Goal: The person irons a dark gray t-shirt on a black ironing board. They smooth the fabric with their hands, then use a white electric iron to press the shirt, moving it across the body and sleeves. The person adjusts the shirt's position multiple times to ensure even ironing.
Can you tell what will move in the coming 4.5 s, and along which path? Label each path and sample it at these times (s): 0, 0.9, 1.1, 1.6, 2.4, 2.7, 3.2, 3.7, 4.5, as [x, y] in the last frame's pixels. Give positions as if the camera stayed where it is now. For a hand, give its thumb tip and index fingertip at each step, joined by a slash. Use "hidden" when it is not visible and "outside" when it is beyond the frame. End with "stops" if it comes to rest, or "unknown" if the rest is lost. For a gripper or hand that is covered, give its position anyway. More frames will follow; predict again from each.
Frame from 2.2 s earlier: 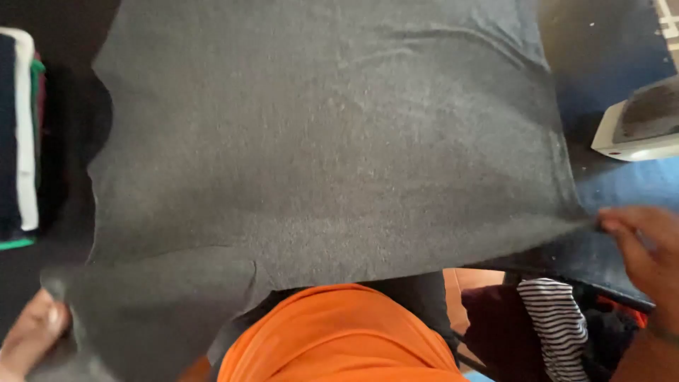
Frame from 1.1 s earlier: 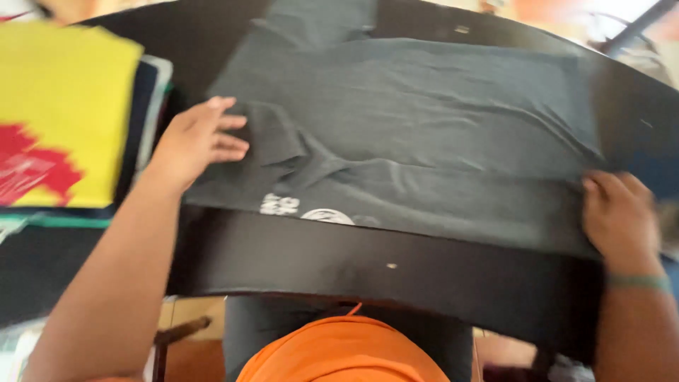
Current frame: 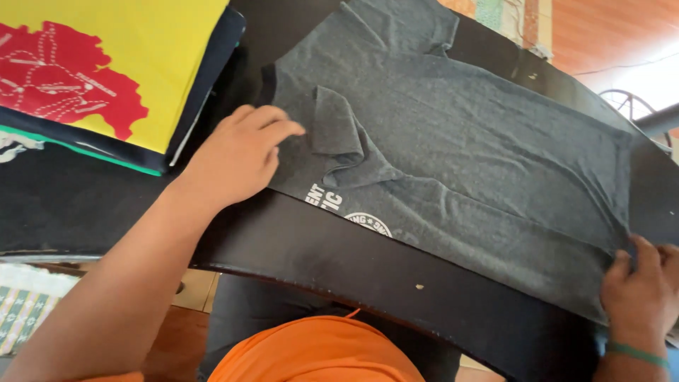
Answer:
dark gray t-shirt: [446, 164] [439, 143] [437, 144] [443, 145] [450, 153] [446, 153] [448, 152] [446, 150] [444, 147]
left hand: [269, 149]/[299, 131] [324, 117]/[326, 107] [318, 112]/[332, 98] [314, 116]/[338, 97] [310, 114]/[333, 100] [312, 115]/[333, 100] [309, 114]/[329, 97] [308, 114]/[329, 95] [289, 77]/[305, 69]
right hand: [622, 254]/[629, 237] [414, 169]/[423, 164] [411, 175]/[416, 158] [526, 218]/[523, 210] [610, 250]/[606, 248] [621, 252]/[610, 247] [630, 249]/[647, 232] [564, 269]/[613, 255] [376, 197]/[375, 163]

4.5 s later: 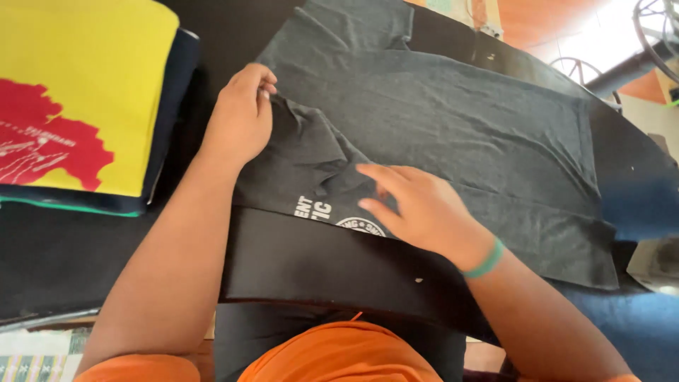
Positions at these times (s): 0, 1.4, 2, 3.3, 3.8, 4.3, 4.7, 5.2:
dark gray t-shirt: [424, 143] [380, 144] [381, 144] [385, 133] [391, 136] [417, 143] [422, 148] [439, 150]
left hand: [259, 94]/[274, 84] [280, 133]/[280, 112] [263, 135]/[260, 116] [245, 143]/[244, 148] [240, 151]/[247, 134] [248, 182]/[249, 173] [264, 228]/[266, 179] [320, 225]/[330, 187]
right hand: [367, 202]/[360, 168] [338, 65]/[339, 44] [352, 80]/[358, 65] [369, 86]/[375, 73] [290, 143]/[282, 93] [445, 239]/[463, 190] [545, 246]/[585, 229] [531, 245]/[563, 213]

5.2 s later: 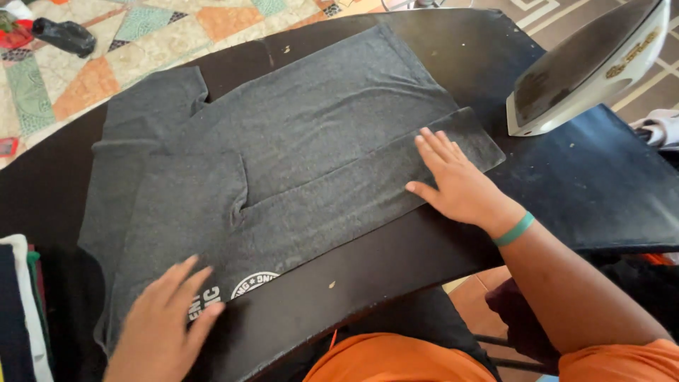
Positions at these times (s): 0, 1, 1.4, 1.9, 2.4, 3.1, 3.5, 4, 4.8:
left hand: [220, 311]/[208, 273] [270, 281]/[268, 251] [283, 285]/[277, 252] [282, 282]/[275, 250] [283, 284]/[274, 249] [282, 300]/[277, 250] [349, 279]/[352, 224] [439, 243]/[443, 189] [517, 227]/[512, 175]
right hand: [411, 185]/[419, 138] [458, 124]/[442, 112] [463, 116]/[450, 122] [467, 121]/[448, 119] [418, 157]/[423, 128] [443, 138]/[439, 124] [442, 138]/[443, 115] [452, 140]/[453, 112] outside

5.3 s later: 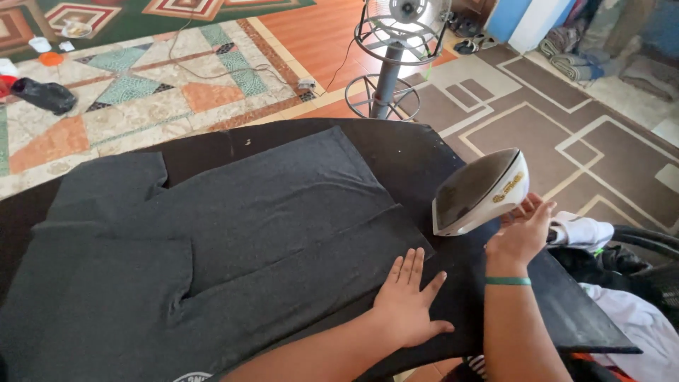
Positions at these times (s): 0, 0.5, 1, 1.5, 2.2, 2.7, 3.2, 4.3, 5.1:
white electric iron: [483, 193] [484, 189] [485, 197] [492, 204] [399, 262] [274, 320] [242, 322] [261, 296] [291, 286]
left hand: [455, 327]/[444, 272] [444, 336]/[438, 277] [417, 363]/[421, 303] [246, 359]/[254, 341] [153, 325]/[164, 302] [159, 314]/[161, 285] stops
right hand: [553, 205]/[530, 196] [535, 198]/[511, 176] [534, 201]/[529, 195] [552, 210]/[536, 186] [446, 226]/[432, 233] [278, 289]/[301, 287] [241, 290]/[267, 293] [262, 266]/[285, 276] [291, 259]/[313, 265]

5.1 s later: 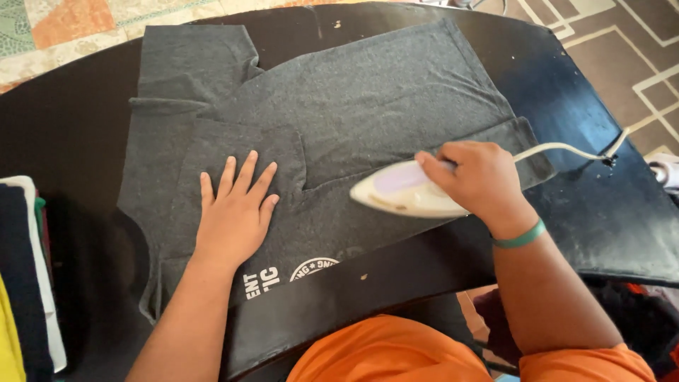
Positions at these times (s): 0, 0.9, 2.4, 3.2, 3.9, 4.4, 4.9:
white electric iron: [419, 189] [446, 180] [470, 159] [472, 180] [486, 178] [482, 173] [496, 163]
left hand: [274, 196]/[274, 169] [276, 196]/[274, 168] [275, 197]/[274, 166] [275, 198]/[274, 166] [324, 238]/[328, 217] [407, 273]/[417, 245] [412, 315]/[426, 244]
right hand: [425, 160]/[447, 170] [450, 152]/[467, 161] [483, 123]/[506, 151] [483, 142]/[506, 159] [486, 137]/[493, 153] [480, 137]/[492, 161] [513, 124]/[524, 147]

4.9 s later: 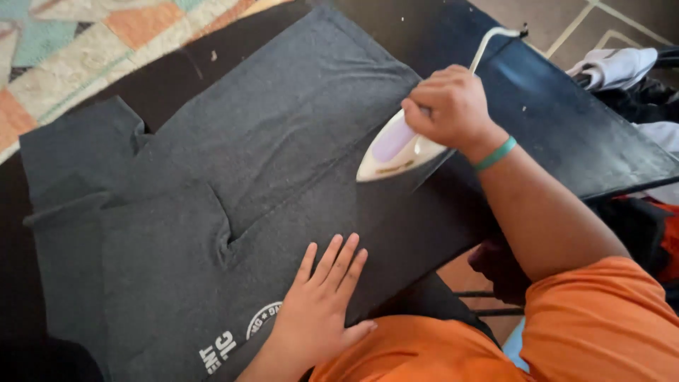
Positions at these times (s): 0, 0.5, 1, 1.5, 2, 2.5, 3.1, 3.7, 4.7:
white electric iron: [408, 143] [392, 186] [415, 155] [404, 153] [395, 124] stops
left hand: [379, 327]/[365, 254] [380, 326]/[366, 256] [380, 327]/[365, 256] [380, 328]/[364, 258] [364, 292]/[363, 258] [370, 292]/[368, 262] [369, 295]/[370, 262] stops
right hand: [408, 100]/[428, 118] [396, 140]/[419, 155] [424, 110]/[434, 128] [413, 111]/[421, 127] [398, 79]/[409, 95] [401, 76]/[405, 89] [405, 72]/[412, 89] [404, 76]/[411, 96] [403, 76]/[413, 96]

